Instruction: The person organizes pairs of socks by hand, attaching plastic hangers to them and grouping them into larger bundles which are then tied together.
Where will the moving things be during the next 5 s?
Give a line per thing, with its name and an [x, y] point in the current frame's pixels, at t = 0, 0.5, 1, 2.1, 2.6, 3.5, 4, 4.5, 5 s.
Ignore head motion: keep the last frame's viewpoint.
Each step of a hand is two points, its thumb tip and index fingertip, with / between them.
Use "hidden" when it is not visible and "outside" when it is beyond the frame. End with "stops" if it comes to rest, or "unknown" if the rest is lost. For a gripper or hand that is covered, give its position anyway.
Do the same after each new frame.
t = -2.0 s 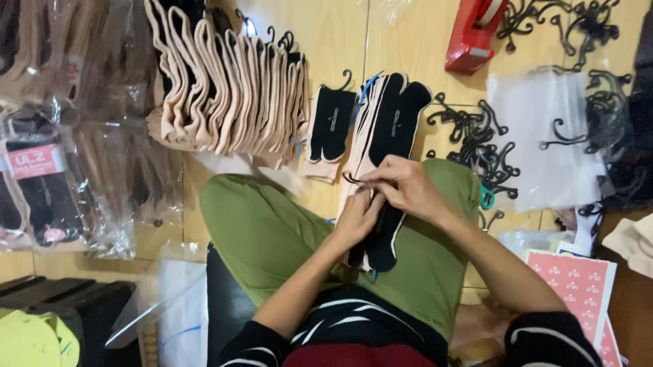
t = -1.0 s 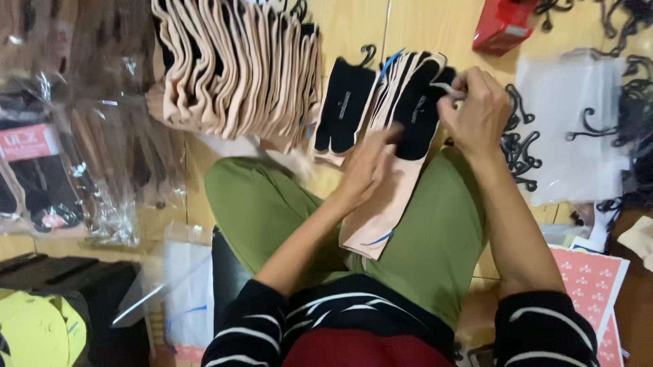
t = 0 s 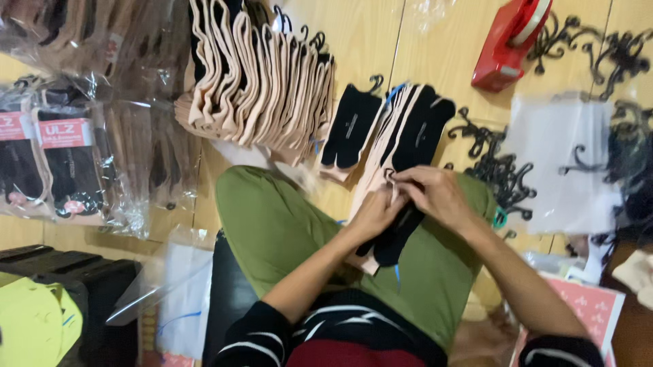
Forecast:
black and beige sock pair: [393, 232] [372, 185] [348, 132] [348, 132] [348, 132] [348, 132] [348, 132] hidden hidden
black and beige sock pair: [418, 133] [418, 133] [405, 167] [384, 217] [388, 220] [392, 224] [388, 224] [349, 125] [343, 130]
black and beige sock pair: hidden hidden hidden [414, 134] [414, 134] [414, 134] [414, 134] [395, 176] [385, 206]
black plastic hanger: [392, 177] [379, 126] [368, 79] [368, 79] [368, 79] [368, 79] [368, 79] hidden hidden
black plastic hanger: hidden hidden hidden hidden hidden [392, 169] [390, 182] [365, 75] [363, 74]
left hand: [410, 200]/[396, 212] [369, 192]/[357, 171] [387, 159]/[401, 155] [391, 196]/[396, 194] [396, 185]/[387, 197] [405, 194]/[394, 206] [384, 188]/[382, 210] [338, 144]/[326, 140] [399, 160]/[395, 171]
right hand: [400, 185]/[394, 182] [392, 169]/[397, 157] [444, 127]/[452, 124] [489, 188]/[496, 171] [426, 148]/[443, 140] [409, 179]/[404, 174] [410, 189]/[406, 183] [431, 108]/[437, 94] [384, 239]/[389, 230]

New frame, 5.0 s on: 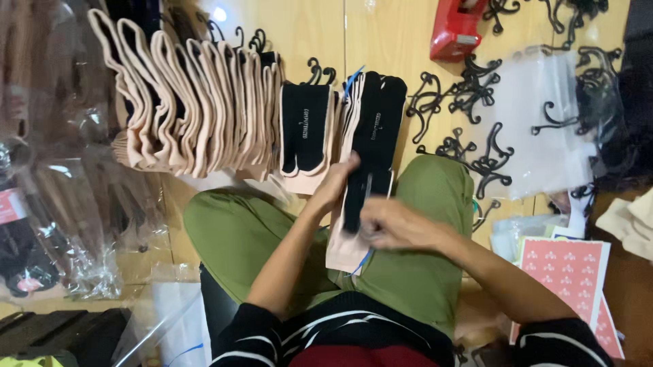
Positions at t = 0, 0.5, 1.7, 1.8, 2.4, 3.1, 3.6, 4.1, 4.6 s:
black and beige sock pair: [365, 204] [362, 214] [302, 118] [301, 131] [301, 131] [301, 131] [301, 131] hidden hidden
black and beige sock pair: [377, 120] [377, 120] [367, 167] [364, 178] [366, 210] [365, 221] [351, 223] [285, 125] [281, 114]
black and beige sock pair: hidden hidden hidden hidden [375, 125] [375, 125] [375, 125] [364, 165] [357, 173]
left hand: [371, 154]/[370, 163] [366, 187]/[363, 196] [310, 159]/[297, 125] [354, 157]/[364, 158] [369, 178]/[361, 192] [355, 186]/[352, 207] [345, 218]/[330, 200] [283, 144]/[252, 113] [298, 127]/[281, 100]
right hand: [368, 246]/[372, 233] [438, 118]/[446, 119] [394, 97]/[396, 89] [383, 154]/[383, 149] [444, 110]/[447, 109] [388, 185]/[381, 183] [365, 217]/[347, 188] [394, 95]/[390, 85] [301, 72]/[287, 66]

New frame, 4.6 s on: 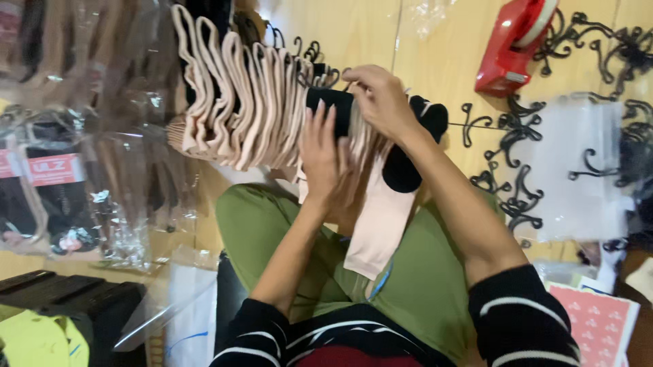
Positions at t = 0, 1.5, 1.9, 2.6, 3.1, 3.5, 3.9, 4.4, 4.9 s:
black and beige sock pair: [329, 122] [327, 142] [327, 142] [327, 142] hidden hidden hidden hidden hidden
black and beige sock pair: [393, 189] [384, 222] [385, 230] [375, 239] [319, 133] [311, 138] stops
black and beige sock pair: hidden [407, 144] [407, 144] [407, 144] [392, 187] [380, 215] [381, 224] [384, 230] [378, 242]
left hand: [343, 137]/[332, 109] [388, 198]/[386, 200] [394, 198]/[384, 209] [369, 230]/[351, 203] [331, 167]/[326, 136] [387, 199]/[375, 199] [387, 195]/[369, 206] [392, 205]/[375, 214] [377, 231]/[376, 217]
right hand: [354, 86]/[342, 79] [393, 259]/[392, 245] [477, 135]/[478, 128] [384, 229]/[375, 211] [431, 129]/[434, 120] [399, 238]/[396, 223] [495, 163]/[497, 162] [454, 157]/[455, 149] [396, 226]/[388, 212]

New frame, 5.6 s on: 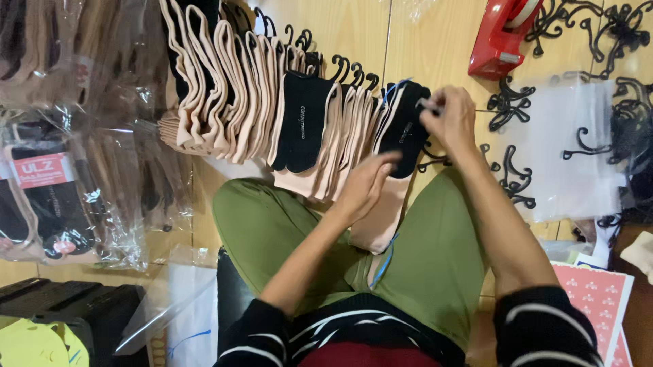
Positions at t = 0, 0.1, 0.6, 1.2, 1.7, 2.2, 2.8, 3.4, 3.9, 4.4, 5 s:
black and beige sock pair: [393, 163] [390, 170] [377, 215] [379, 223] [298, 114] [287, 121] [287, 121] [287, 121] hidden hidden hidden
black and beige sock pair: hidden hidden [398, 130] [398, 130] [391, 165] [389, 167] [369, 214] [377, 225] [291, 112] [283, 113] [283, 113]
black and beige sock pair: hidden hidden hidden hidden hidden hidden [397, 153] [397, 153] [397, 153] [396, 166] [394, 178]
left hand: [390, 168]/[401, 156] [372, 146]/[398, 174] [381, 196]/[375, 196] [378, 197]/[377, 211] [287, 133]/[266, 116] [378, 158]/[394, 166] [380, 190]/[371, 188] [376, 208]/[373, 221] [288, 140]/[273, 130] [397, 168]/[376, 125] [381, 167]/[398, 175]
right hand: [427, 115]/[433, 107] [419, 148]/[420, 144] [424, 147]/[431, 127] [388, 209]/[385, 166] [408, 112]/[432, 90] [416, 132]/[427, 109] [505, 173]/[519, 169] [389, 215]/[381, 184] [404, 103]/[429, 84] [422, 144]/[418, 132] [418, 153]/[422, 148]

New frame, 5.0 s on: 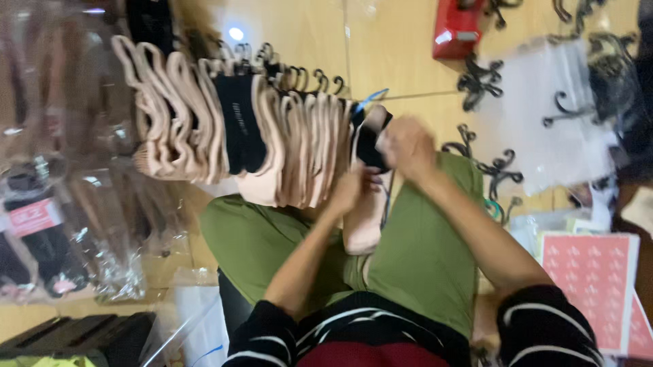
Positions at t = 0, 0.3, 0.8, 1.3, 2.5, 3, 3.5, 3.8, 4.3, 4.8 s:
black and beige sock pair: [369, 173] [362, 215] [363, 215] [368, 217] [233, 134] stops
black and beige sock pair: hidden [366, 143] [366, 143] [366, 143] [372, 137] [372, 168] [365, 214] [363, 213] [368, 221] [284, 194]
left hand: [359, 164]/[378, 169] [365, 203]/[367, 198] [359, 182]/[354, 195] [356, 194]/[355, 216] [355, 190]/[352, 181] [373, 190]/[376, 170] [361, 200]/[361, 197] [366, 190]/[364, 201] [355, 197]/[360, 205] [258, 217]/[256, 210]
right hand: [389, 144]/[392, 139] [448, 162]/[441, 156] [510, 166]/[508, 166] [373, 180]/[368, 182] [361, 139]/[374, 117] [391, 118]/[391, 113] [489, 170]/[485, 169] [499, 150]/[501, 149] [381, 194]/[376, 192] [296, 190]/[275, 154]

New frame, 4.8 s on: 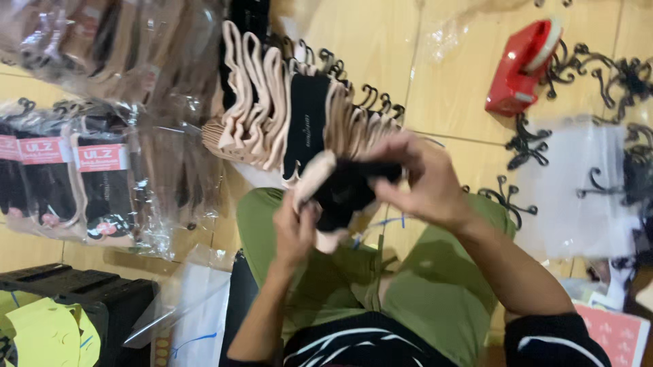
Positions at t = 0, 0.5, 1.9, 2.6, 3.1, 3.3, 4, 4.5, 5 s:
tied bundle of socks: hidden [255, 16] [513, 128] [461, 111] stops
clear plastic bag: hidden hidden [211, 56] [211, 56] [241, 72] [246, 59] [215, 209] [192, 184] [192, 184]
left hand: [310, 205]/[310, 199] [265, 89]/[245, 73] [349, 151]/[317, 78] [268, 121]/[221, 121] [271, 130]/[246, 142] [277, 132]/[259, 125] [229, 226]/[218, 208] [272, 103]/[231, 112] [266, 80]/[238, 43]
right hand: [372, 185]/[368, 148] [269, 1]/[275, 6] [531, 71]/[535, 56] [290, 120]/[296, 98] [293, 123]/[299, 102] [293, 122]/[301, 101] [304, 123]/[311, 100] stops

